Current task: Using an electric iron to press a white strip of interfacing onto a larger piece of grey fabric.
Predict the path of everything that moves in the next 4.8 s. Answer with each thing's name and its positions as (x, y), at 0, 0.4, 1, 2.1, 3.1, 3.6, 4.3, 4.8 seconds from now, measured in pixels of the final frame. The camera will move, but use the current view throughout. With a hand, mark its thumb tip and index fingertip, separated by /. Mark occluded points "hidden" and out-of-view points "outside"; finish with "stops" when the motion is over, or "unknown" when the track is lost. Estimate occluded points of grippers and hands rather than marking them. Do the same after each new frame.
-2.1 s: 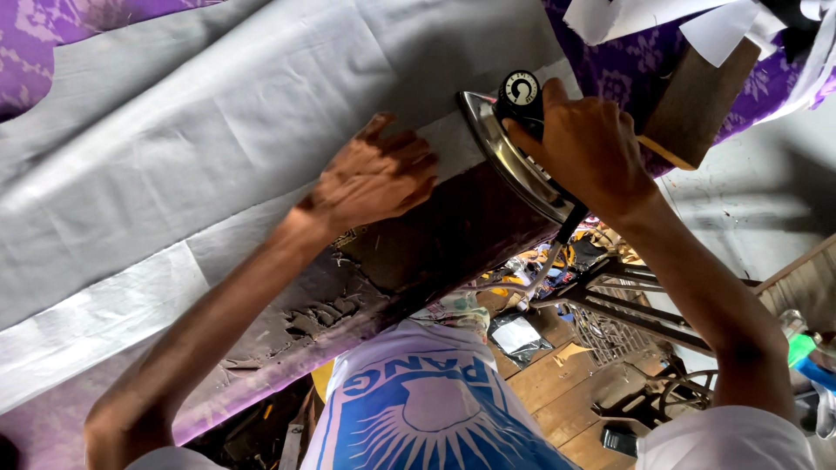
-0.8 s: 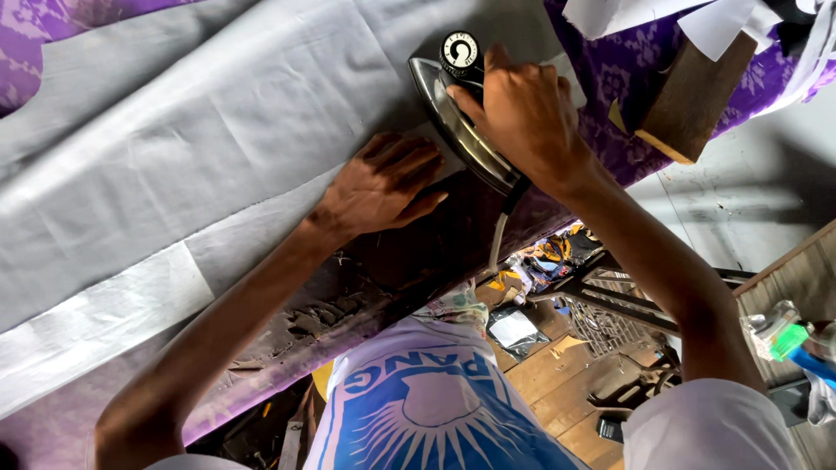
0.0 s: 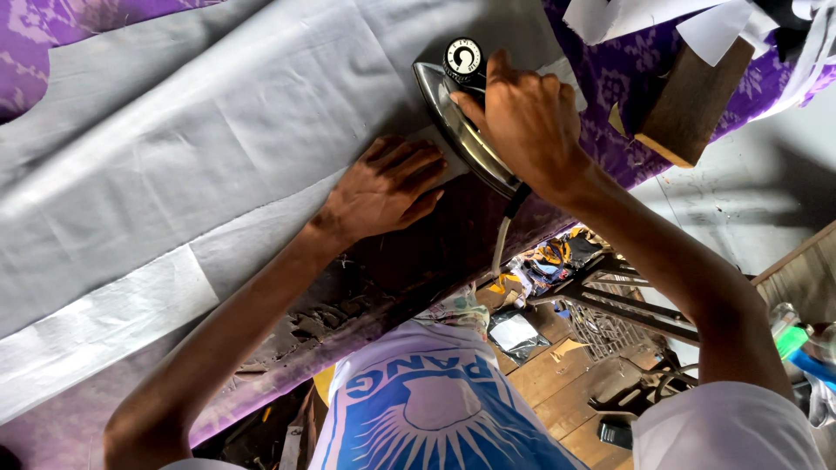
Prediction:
chrome electric iron with black handle: (473, 124) (477, 122) (489, 121) (509, 117) (531, 141) (531, 140) (539, 128) (580, 122)
left hand: (444, 193)/(444, 169) (441, 190)/(440, 166) (453, 209)/(454, 153) (455, 213)/(464, 149) (469, 205)/(467, 153) (488, 203)/(491, 129) (489, 203)/(490, 129) (488, 203)/(501, 139)
right hand: (450, 95)/(499, 79) (455, 90)/(502, 65) (468, 90)/(517, 76) (491, 91)/(542, 54) (514, 109)/(566, 76) (513, 114)/(563, 76) (522, 97)/(575, 71) (568, 81)/(617, 74)

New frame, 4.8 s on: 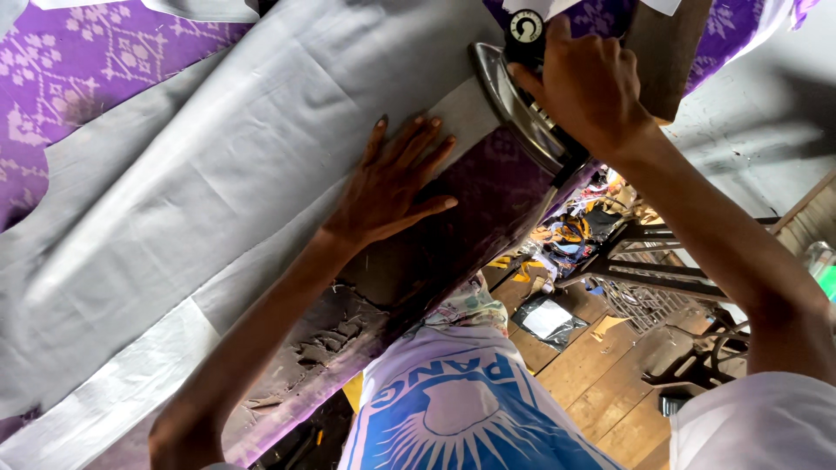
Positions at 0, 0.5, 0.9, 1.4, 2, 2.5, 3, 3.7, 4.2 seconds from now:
chrome electric iron with black handle: (532, 102) (538, 101) (553, 95) (546, 88) (541, 95) (564, 79) (545, 83) (550, 75) (548, 67)
left hand: (454, 201)/(453, 138) (494, 151)/(492, 87) (492, 154)/(487, 94) (490, 156)/(483, 94) (490, 157)/(482, 94) (489, 160)/(482, 94) (489, 159)/(482, 92) (491, 160)/(482, 93) (436, 123)/(459, 69)
right hand: (509, 65)/(555, 47) (519, 60)/(564, 40) (537, 55)/(592, 35) (533, 50)/(581, 22) (516, 67)/(565, 42) (541, 40)/(592, 18) (524, 47)/(570, 24) (530, 40)/(583, 12) (522, 25)/outside

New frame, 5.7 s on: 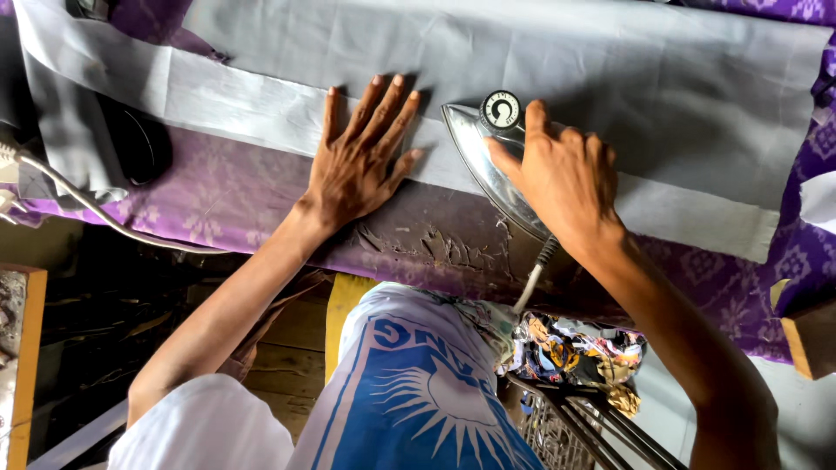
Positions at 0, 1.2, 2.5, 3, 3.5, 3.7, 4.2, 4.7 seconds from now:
chrome electric iron with black handle: (507, 167) (560, 165) (454, 155) (469, 158) (478, 160) (487, 157) (489, 159) (509, 162)
left hand: (417, 149)/(413, 88) (411, 149)/(408, 91) (397, 144)/(376, 79) stops
right hand: (486, 145)/(539, 105) (552, 141)/(599, 135) (431, 131)/(483, 84) (445, 137)/(499, 91) (457, 135)/(512, 93) (468, 134)/(523, 93) (472, 131)/(529, 98) (487, 137)/(544, 105)

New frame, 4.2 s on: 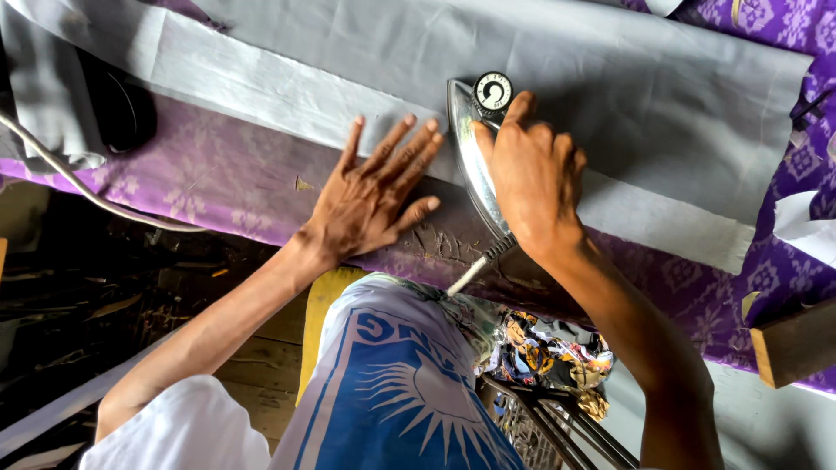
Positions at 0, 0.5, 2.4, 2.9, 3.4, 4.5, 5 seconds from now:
chrome electric iron with black handle: (489, 154) (508, 158) (548, 183) (551, 185) (491, 148) (361, 122) (358, 121)
left hand: (435, 199)/(439, 131) (448, 227)/(452, 156) unknown
right hand: (474, 124)/(532, 95) (489, 131)/(546, 103) (539, 154)/(594, 150) (543, 152)/(598, 152) (476, 116)/(526, 113) (334, 97)/(382, 68) (334, 103)/(384, 63)

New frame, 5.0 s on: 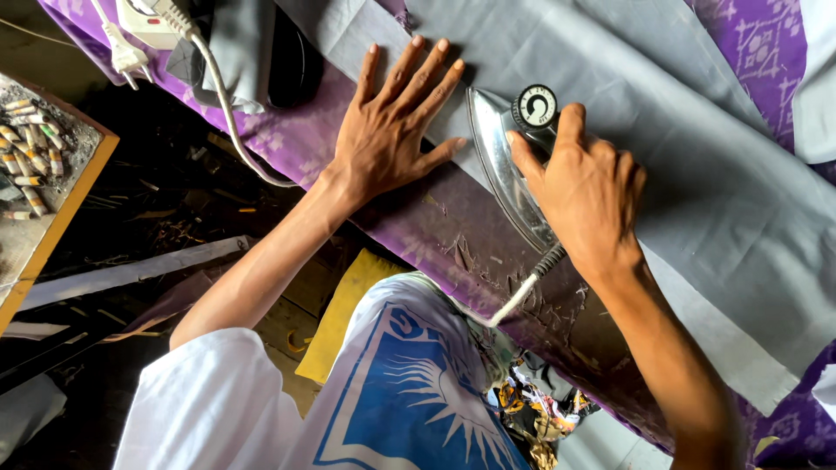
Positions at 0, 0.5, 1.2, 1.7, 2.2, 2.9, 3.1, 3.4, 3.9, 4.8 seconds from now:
chrome electric iron with black handle: (525, 164) (536, 172) (562, 195) (584, 214) (592, 218) (584, 265) (580, 269) (590, 269) (581, 208) (480, 142)
right hand: (513, 140)/(577, 124) (521, 150)/(593, 126) (557, 166)/(614, 156) (578, 185)/(630, 167) (596, 190)/(653, 171) (580, 243)/(628, 222) (573, 249)/(623, 226) (583, 251)/(636, 229) (573, 180)/(617, 188) (458, 100)/(511, 98)

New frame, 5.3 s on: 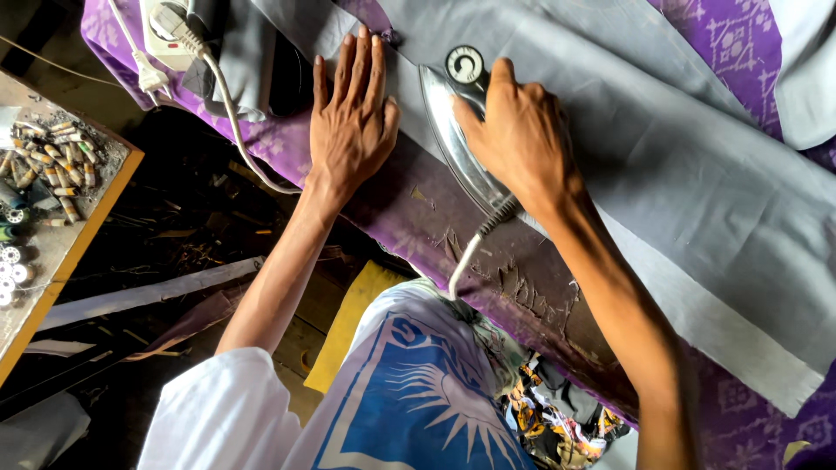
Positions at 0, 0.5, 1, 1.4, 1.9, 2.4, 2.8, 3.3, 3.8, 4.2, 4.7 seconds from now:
chrome electric iron with black handle: (470, 136) (447, 115) (457, 128) (475, 145) (478, 148) (496, 159) (506, 167) (520, 178) (541, 197) (556, 205) (570, 236)
left hand: (390, 99)/(379, 38) (388, 98)/(388, 40) (404, 98)/(386, 41) (412, 99)/(389, 38) (433, 126)/(439, 73) (450, 136)/(439, 73) (452, 140)/(453, 73) (479, 159)/(467, 92) (481, 162)/(483, 98) (500, 178)/(507, 121) (497, 174)/(507, 121)
right hand: (454, 97)/(496, 91) (434, 78)/(482, 56) (444, 96)/(497, 66) (462, 110)/(518, 87) (466, 114)/(518, 92) (486, 130)/(541, 108) (498, 133)/(554, 113) (514, 145)/(568, 123) (535, 168)/(592, 150) (553, 176)/(609, 159) (569, 211)/(606, 217)

